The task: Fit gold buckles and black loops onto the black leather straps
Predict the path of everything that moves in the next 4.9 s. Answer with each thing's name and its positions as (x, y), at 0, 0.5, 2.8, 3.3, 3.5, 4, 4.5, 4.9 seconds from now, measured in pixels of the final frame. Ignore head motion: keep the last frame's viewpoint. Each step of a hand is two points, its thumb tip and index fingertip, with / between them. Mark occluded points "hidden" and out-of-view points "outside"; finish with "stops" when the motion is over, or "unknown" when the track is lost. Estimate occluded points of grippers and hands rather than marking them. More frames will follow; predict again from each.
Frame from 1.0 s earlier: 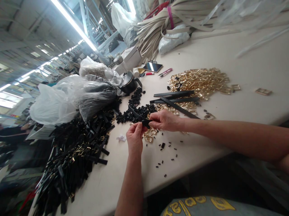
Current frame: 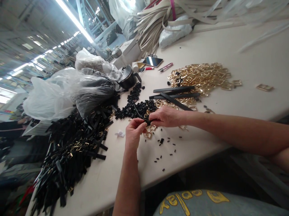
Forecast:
black leather strap: (178, 103) (178, 103) (178, 103) (182, 106) (183, 106) (157, 121) (154, 121) (153, 120)
left hand: (146, 123)/(143, 122) (149, 123)/(146, 120) (85, 141)/(88, 145) (117, 121)/(118, 121) (137, 121)/(137, 121) (147, 122)/(144, 118) (142, 122)/(139, 116) (143, 122)/(139, 116)
right hand: (152, 123)/(155, 124) (152, 122)/(152, 125) (157, 96)/(161, 94) (165, 95)/(170, 93) (164, 99)/(168, 97) (152, 120)/(150, 122) (150, 123)/(150, 121) (149, 123)/(149, 121)

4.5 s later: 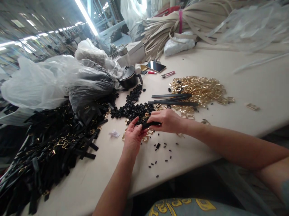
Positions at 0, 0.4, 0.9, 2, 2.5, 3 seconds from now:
black leather strap: (154, 124) (154, 124) (156, 125) (154, 124) (162, 105) (161, 111)
left hand: (142, 124)/(138, 118) (142, 124)/(138, 117) (147, 130)/(147, 128) (144, 125)/(145, 129) (128, 119)/(128, 119) (139, 115)/(140, 115)
right hand: (150, 126)/(149, 124) (149, 126)/(148, 124) (150, 124)/(151, 125) (149, 125)/(149, 126) (156, 106)/(157, 107) (155, 110)/(156, 112)

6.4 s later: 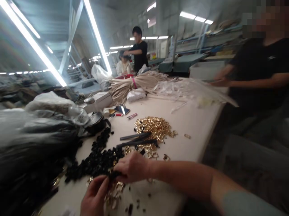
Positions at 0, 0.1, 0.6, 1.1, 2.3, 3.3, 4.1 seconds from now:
black leather strap: (118, 174) (118, 173) (118, 175) (123, 161) (122, 168) (117, 179) (121, 175)
gold buckle: hidden hidden hidden hidden hidden (101, 186) (111, 181)
left hand: (109, 179)/(106, 179) (108, 179)/(105, 179) (108, 178)/(105, 174) (104, 181)/(103, 179) (108, 206)/(113, 201) (98, 182)/(94, 183) (108, 187)/(103, 182)
right hand: (115, 182)/(118, 172) (115, 180)/(116, 172) (113, 179)/(113, 175) (118, 160)/(121, 159) (117, 168)/(120, 167) (114, 181)/(116, 181) (115, 179)/(115, 180)

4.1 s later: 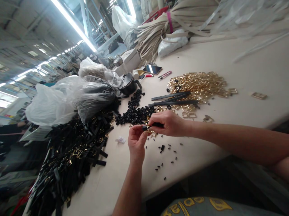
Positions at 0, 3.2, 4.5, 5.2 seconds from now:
black leather strap: (156, 125) (154, 130) (149, 129) (149, 128)
right hand: (151, 127)/(151, 128) (150, 138)/(151, 134) (152, 128)/(154, 131) (151, 129)/(155, 131)

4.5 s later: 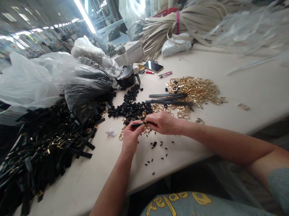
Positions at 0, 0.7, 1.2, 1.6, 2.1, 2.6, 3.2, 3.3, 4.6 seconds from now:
black leather strap: (144, 124) (145, 123) (146, 125) (147, 119) (149, 124) (144, 120) (138, 104) (138, 103) (136, 109)
left hand: (145, 125)/(141, 124) (144, 126)/(142, 124) (144, 124)/(140, 126) (136, 123)/(141, 123) (146, 127)/(145, 124) (145, 125)/(144, 126) (148, 123)/(148, 124) (149, 124)/(148, 124) (128, 121)/(129, 119)
right hand: (148, 124)/(149, 126) (148, 124)/(150, 127) (148, 128)/(150, 130) (150, 121)/(154, 124) (150, 126)/(152, 128) (148, 117)/(151, 118) (144, 121)/(142, 122) (145, 120)/(143, 121) (145, 118)/(149, 120)

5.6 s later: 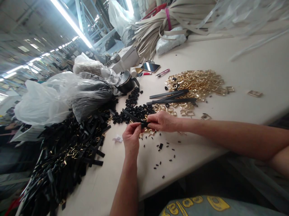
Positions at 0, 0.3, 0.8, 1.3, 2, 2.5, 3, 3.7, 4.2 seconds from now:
black leather strap: (135, 118) (137, 116) (135, 118) (133, 132) (134, 129) (124, 124) hidden hidden hidden
black leather strap: (172, 101) (172, 101) (172, 101) (172, 101) (172, 101) (172, 101) (172, 101) (167, 101) (152, 118)
left hand: (141, 125)/(139, 125) (146, 128)/(144, 124) (145, 127)/(143, 126) (149, 135)/(146, 128) (145, 125)/(150, 122) (134, 123)/(138, 119) (35, 177)/(38, 171) (135, 124)/(134, 119) (141, 124)/(137, 118)
right hand: (149, 125)/(151, 128) (150, 126)/(151, 127) (148, 126)/(149, 126) (153, 133)/(153, 135) (148, 126)/(142, 125) unknown

